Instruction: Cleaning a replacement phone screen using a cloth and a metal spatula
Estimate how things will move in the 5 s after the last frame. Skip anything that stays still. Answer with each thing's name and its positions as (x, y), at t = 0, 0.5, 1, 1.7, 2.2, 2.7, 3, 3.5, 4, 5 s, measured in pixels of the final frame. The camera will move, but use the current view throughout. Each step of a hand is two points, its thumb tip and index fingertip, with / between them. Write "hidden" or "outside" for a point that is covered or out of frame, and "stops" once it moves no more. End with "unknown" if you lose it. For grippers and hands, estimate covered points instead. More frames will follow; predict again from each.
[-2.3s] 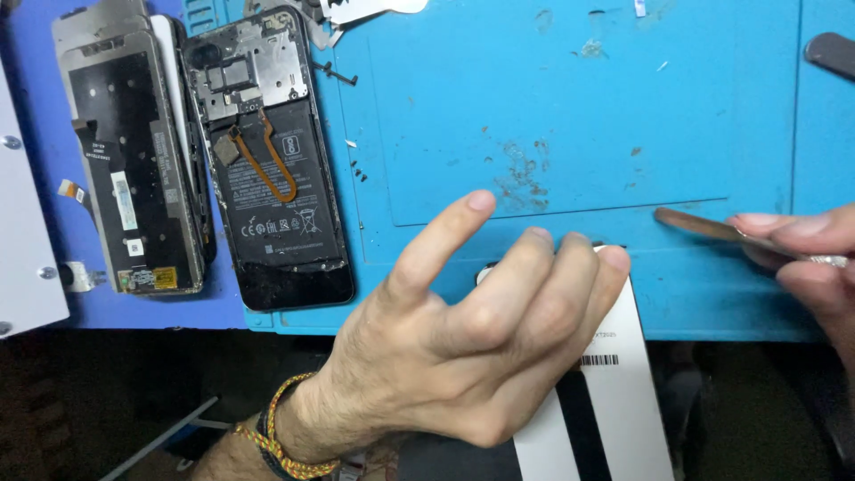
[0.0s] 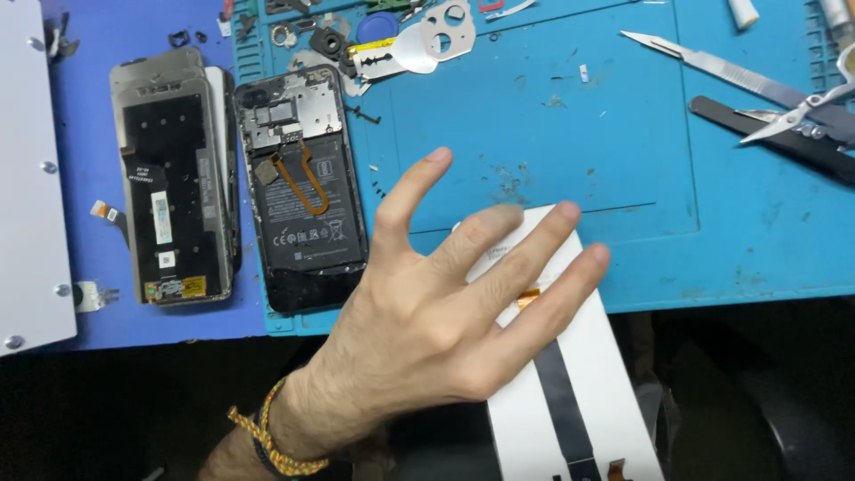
white-backed phone screen: (554, 361) (538, 307) (524, 285) (513, 280) (507, 288) (512, 294) (510, 297) (502, 297) (499, 286) (505, 286)
metal spatula: hidden hidden (740, 212) (712, 230) (672, 235) (690, 255) (687, 247) (683, 235) (673, 233) (679, 245)
left hand: (582, 270)/(597, 256) (565, 287)/(570, 263) (573, 279)/(581, 262) (550, 269)/(564, 253) (547, 269)/(558, 240) (545, 288)/(559, 239) (534, 283)/(560, 239) (544, 263)/(546, 247) (547, 256)/(533, 248) (549, 254)/(541, 247)

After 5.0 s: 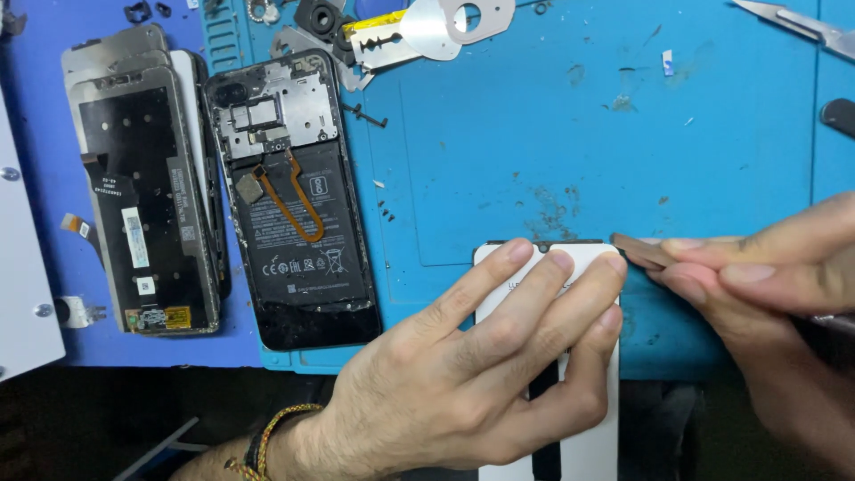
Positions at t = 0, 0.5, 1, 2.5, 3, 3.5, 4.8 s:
white-backed phone screen: (548, 374) (548, 377) (561, 401) (552, 403) (553, 391) (541, 389) (546, 370)
metal spatula: (768, 294) (773, 292) hidden (848, 128) outside (851, 188) (802, 300)
left hand: (608, 334)/(600, 330) (610, 334)/(605, 330) (615, 389)/(636, 404) (596, 374)/(628, 386) (600, 358)/(629, 366) (593, 389)/(617, 333) (575, 384)/(626, 327)
right hand: (686, 280)/(681, 260) (705, 259)/(726, 269) unknown

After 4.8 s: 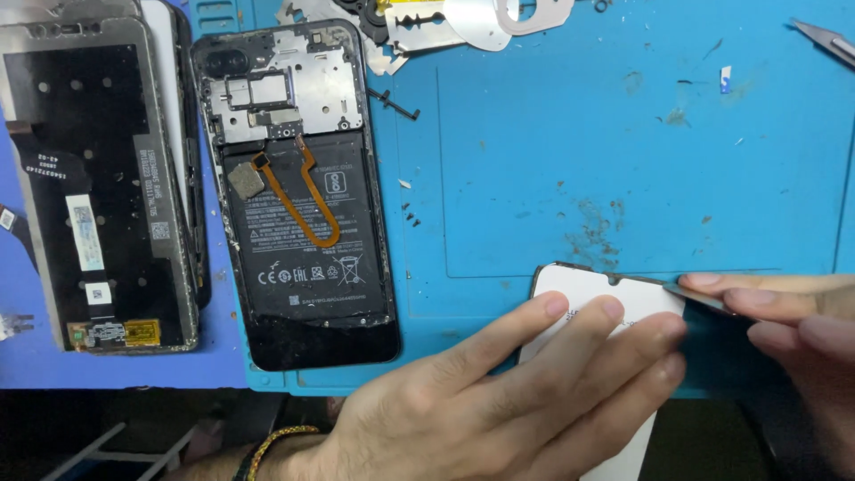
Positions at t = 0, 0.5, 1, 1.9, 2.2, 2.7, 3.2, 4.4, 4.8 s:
white-backed phone screen: (585, 404) (567, 392) (566, 374) (560, 377) (564, 379) stops
metal spatula: (795, 325) (819, 257) (791, 293) (798, 286) (789, 287) (758, 275) (816, 246) (747, 271) (767, 271)
left hand: (618, 418)/(672, 361) (618, 441)/(675, 378) (644, 413)/(656, 352) (612, 351)/(619, 346) (622, 345)/(622, 350) (619, 361)/(631, 351) (631, 371)/(622, 357) (613, 365)/(613, 358) (623, 355)/(610, 361)
right hand: (796, 356)/(795, 323) (815, 253)/(768, 235) (788, 295)/(788, 278) (799, 305)/(807, 274) (782, 297)/(797, 277) (717, 265)/(688, 257) (801, 236)/(748, 225) (737, 288)/(733, 266) (778, 291)/(777, 258)

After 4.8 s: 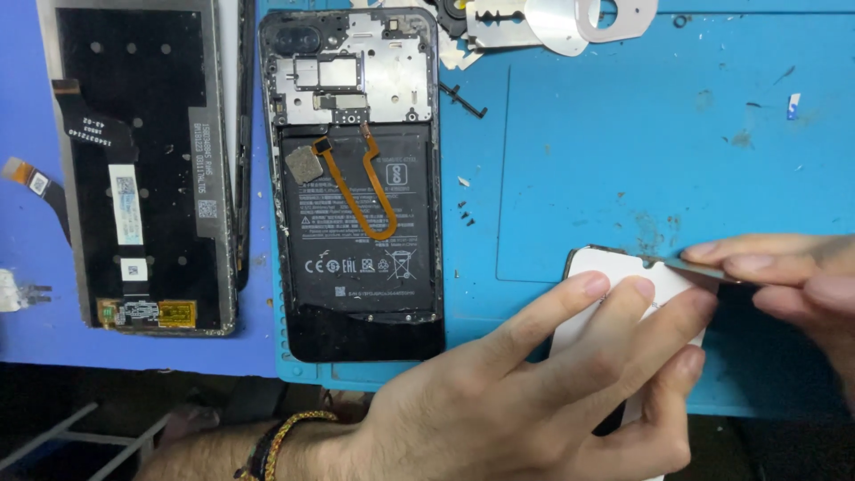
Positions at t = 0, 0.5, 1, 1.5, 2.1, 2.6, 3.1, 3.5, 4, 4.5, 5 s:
white-backed phone screen: (615, 390) (613, 389) (630, 402) (631, 429) (669, 433) (664, 446) (653, 418) (655, 402) (637, 392) stops
metal spatula: (795, 291) (784, 294) (756, 275) (715, 249) (762, 188) outside outside outside (824, 251) stops
left hand: (676, 364)/(669, 368) (672, 369)/(674, 366) (667, 386)/(704, 383) (713, 449)/(803, 463) (717, 448)/(796, 474) (720, 418)/(781, 427) (715, 426)/(764, 403) (716, 409)/(755, 384) (697, 395)/(719, 369) (695, 388)/(712, 368) (694, 403)/(717, 368)
right hand: (800, 312)/(811, 280) (778, 304)/(713, 276) (854, 208)/(767, 209) (660, 281)/(680, 312) (736, 222)/(724, 251) outside outside/(833, 179) outside/(771, 237) (767, 246)/(756, 252) (769, 234)/(745, 261) (773, 231)/(749, 229)

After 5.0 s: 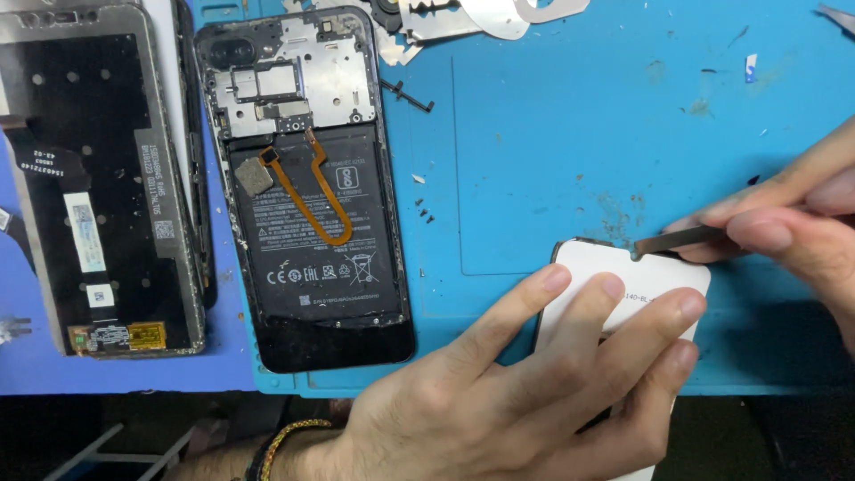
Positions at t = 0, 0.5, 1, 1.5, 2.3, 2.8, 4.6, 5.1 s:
left hand: (658, 391)/(673, 355) (664, 381)/(672, 361) (661, 382)/(674, 364) (663, 379)/(675, 368) (666, 384)/(686, 366) (667, 386)/(685, 366) (671, 386)/(685, 368) (673, 400)/(691, 375)
right hand: (741, 208)/(720, 207) (755, 219)/(735, 215) (741, 209)/(727, 213) (745, 217)/(727, 214) (740, 213)/(727, 208) (779, 228)/(752, 232) unknown

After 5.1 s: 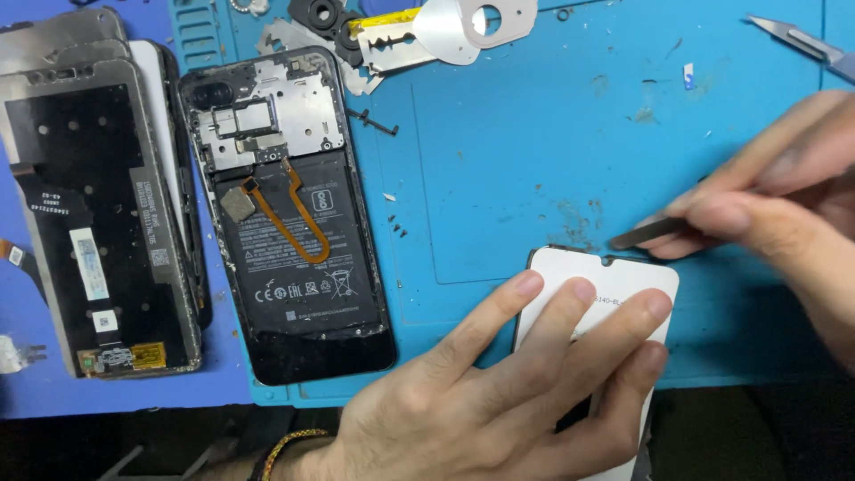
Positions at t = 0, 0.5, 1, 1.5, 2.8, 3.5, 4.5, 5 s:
white-backed phone screen: (578, 385) (581, 388) (588, 383) (584, 378) (576, 385) (558, 382) (557, 384) (565, 387)
metal spatula: (748, 200) (798, 233) (810, 245) (800, 243) (743, 211) (710, 214) (726, 211) (711, 213)
left hand: (638, 384)/(648, 358) (631, 384)/(647, 355) (649, 379)/(655, 353) (649, 374)/(644, 353) (613, 365)/(630, 362) (616, 352)/(606, 363) (606, 351)/(600, 363) (608, 357)/(610, 362)
right hand: (702, 196)/(700, 209) (734, 226)/(717, 229) (734, 233)/(699, 258) (742, 232)/(727, 255) (679, 200)/(672, 233) (658, 210)/(652, 215) (676, 210)/(670, 210) (650, 206)/(650, 212)

